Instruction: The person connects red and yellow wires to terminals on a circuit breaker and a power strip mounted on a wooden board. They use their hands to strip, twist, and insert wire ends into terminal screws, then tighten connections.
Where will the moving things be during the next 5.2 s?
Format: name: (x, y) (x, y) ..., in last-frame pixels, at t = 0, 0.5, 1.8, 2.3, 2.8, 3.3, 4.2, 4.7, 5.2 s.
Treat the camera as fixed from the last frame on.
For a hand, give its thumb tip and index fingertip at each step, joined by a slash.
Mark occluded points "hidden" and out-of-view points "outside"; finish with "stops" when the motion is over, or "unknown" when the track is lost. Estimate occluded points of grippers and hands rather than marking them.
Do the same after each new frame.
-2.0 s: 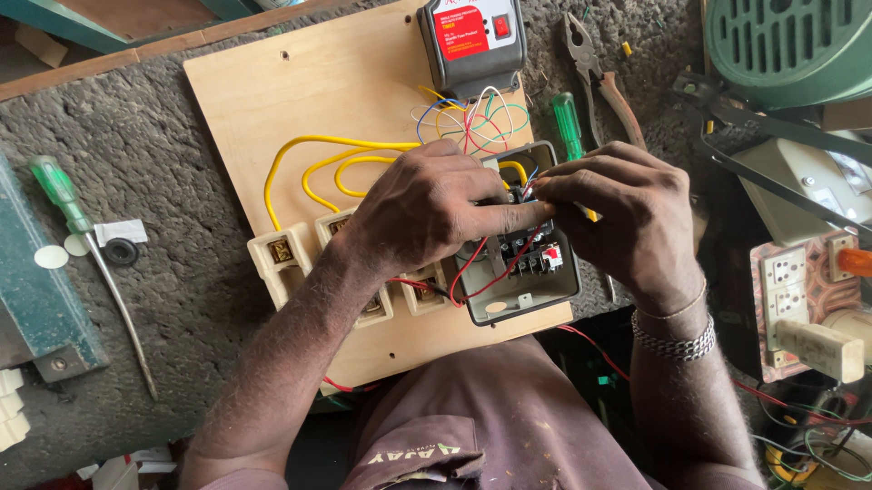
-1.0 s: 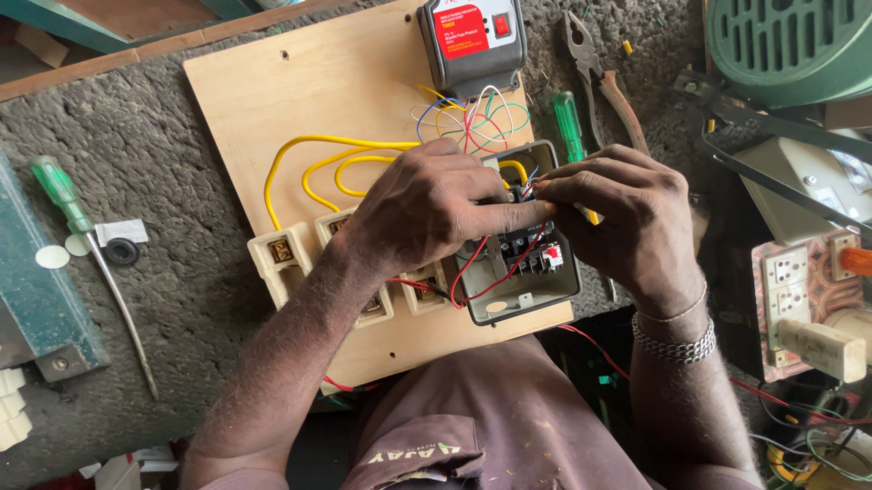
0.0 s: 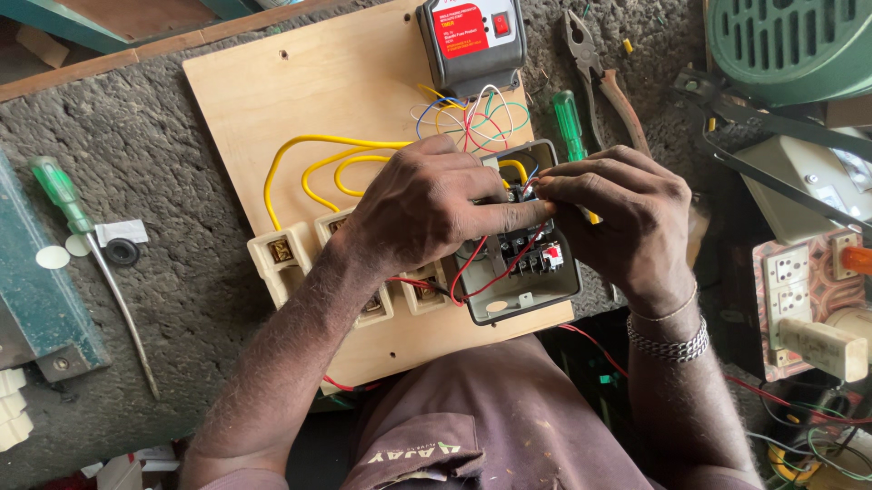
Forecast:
left hand: (505, 212)/(549, 214) (498, 207)/(565, 186) (512, 213)/(559, 217) stops
right hand: (544, 201)/(541, 182) (564, 181)/(567, 172) (555, 198)/(549, 183) (550, 200)/(544, 182) (543, 211)/(543, 187) (548, 214)/(542, 185) (543, 208)/(542, 185) stops

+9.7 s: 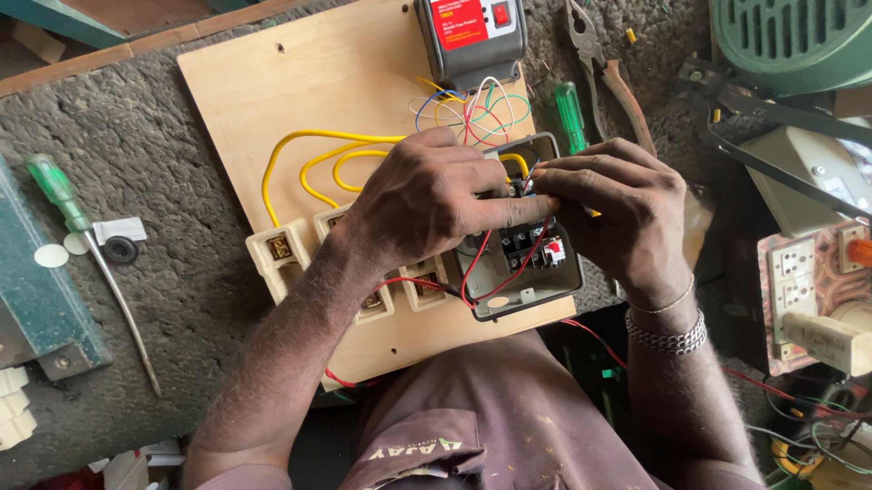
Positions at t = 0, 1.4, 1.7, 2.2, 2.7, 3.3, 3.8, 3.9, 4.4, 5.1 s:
right hand: (541, 196)/(537, 171) (553, 52)/(519, 1) (554, 49)/(522, 4) (547, 47)/(517, 1) (544, 34)/(510, 3) (551, 190)/(541, 172) (558, 189)/(546, 172) (555, 190)/(545, 172) (552, 195)/(541, 174) (554, 197)/(539, 173)

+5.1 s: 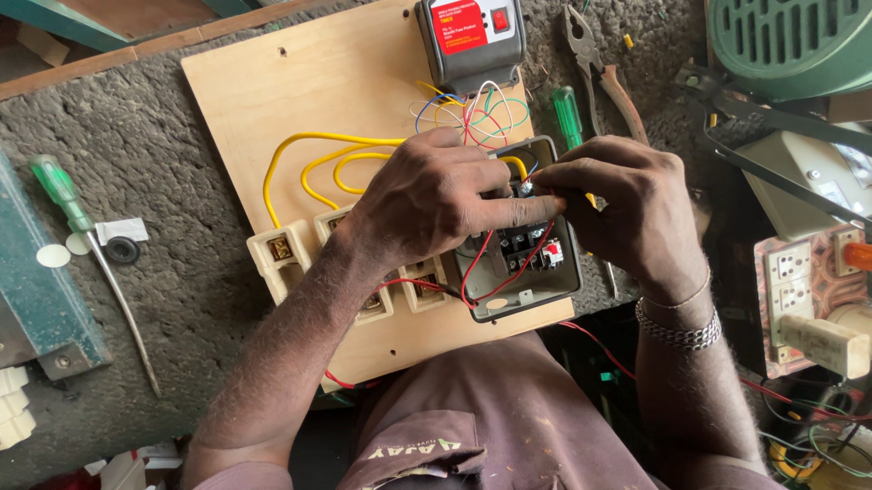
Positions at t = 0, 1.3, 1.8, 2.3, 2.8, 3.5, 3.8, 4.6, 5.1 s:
left hand: (508, 205)/(564, 208) (507, 202)/(563, 206) (506, 204)/(561, 208) (506, 204)/(561, 208) (508, 206)/(562, 207) (510, 202)/(552, 194) (508, 209)/(533, 198) (510, 210)/(521, 202) (509, 208)/(527, 202)
right hand: (555, 197)/(541, 174) (551, 196)/(540, 171) (552, 198)/(539, 175) (551, 198)/(541, 176) (552, 197)/(543, 175) (545, 195)/(541, 168) (537, 194)/(534, 170) (525, 193)/(523, 170) (531, 196)/(523, 171)

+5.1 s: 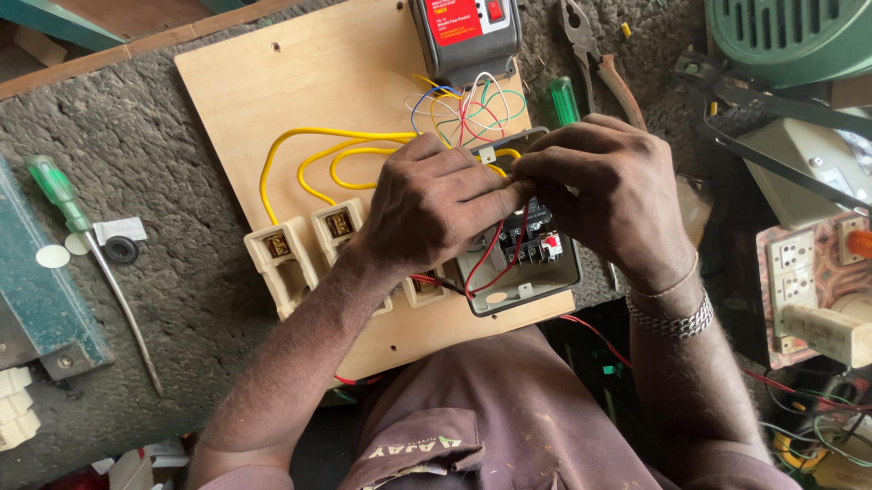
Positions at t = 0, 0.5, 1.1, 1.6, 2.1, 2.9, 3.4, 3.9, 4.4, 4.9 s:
red twin-lead wire: (495, 278) (512, 271) (520, 239) (518, 237) (511, 235) (502, 229) (509, 236) (508, 224) (519, 236) (516, 236)
left hand: (506, 202)/(523, 195) (467, 205)/(475, 197) (476, 219)/(470, 212) (478, 196)/(473, 184) (489, 189)/(481, 176) (478, 182)/(485, 170) (483, 185)/(493, 164) (481, 184)/(519, 139) (479, 181)/(518, 144) (482, 181)/(519, 146)
right hand: (528, 189)/(519, 164) (575, 193)/(575, 186) (570, 219)/(574, 187) (570, 203)/(578, 186) (567, 183)/(568, 177) (533, 142)/(531, 127) (539, 145)/(535, 131) (541, 140)/(540, 123) (575, 157)/(572, 141) (563, 168)/(560, 153)

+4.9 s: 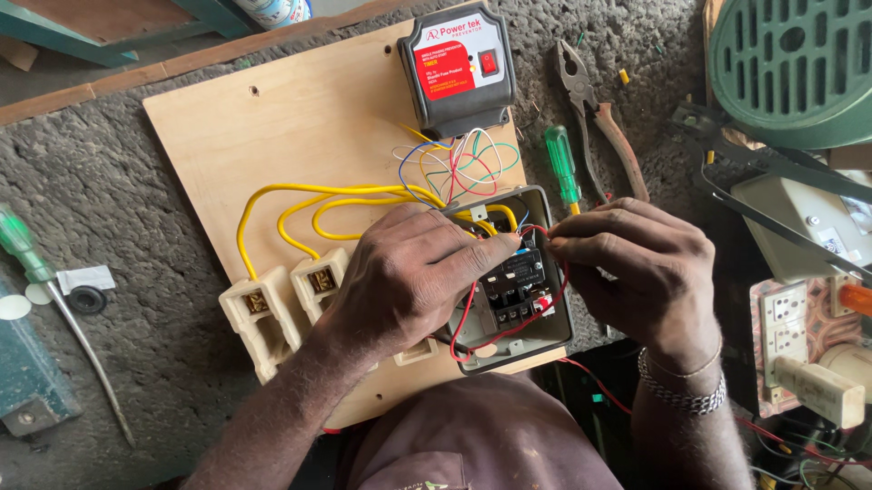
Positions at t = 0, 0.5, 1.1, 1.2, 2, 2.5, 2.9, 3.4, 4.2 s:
red twin-lead wire: (507, 332) (508, 334) (505, 326) (504, 326) (549, 362) (511, 322) (506, 312) (508, 309) (523, 296)
left hand: (472, 267)/(513, 238) (501, 294)/(551, 276) (465, 274)/(494, 246) (463, 274)/(488, 250) (485, 360)/(452, 374) (464, 261)/(443, 269) (465, 261)/(450, 261) (459, 279)/(455, 272) (472, 273)/(467, 264)
right hand: (559, 255)/(556, 244) (549, 269)/(551, 251) (551, 242)/(555, 239) (545, 242)/(548, 236) (591, 285)/(613, 293) (572, 271)/(578, 264) (558, 278)/(556, 250) (559, 271)/(549, 243) (579, 277)/(557, 232)

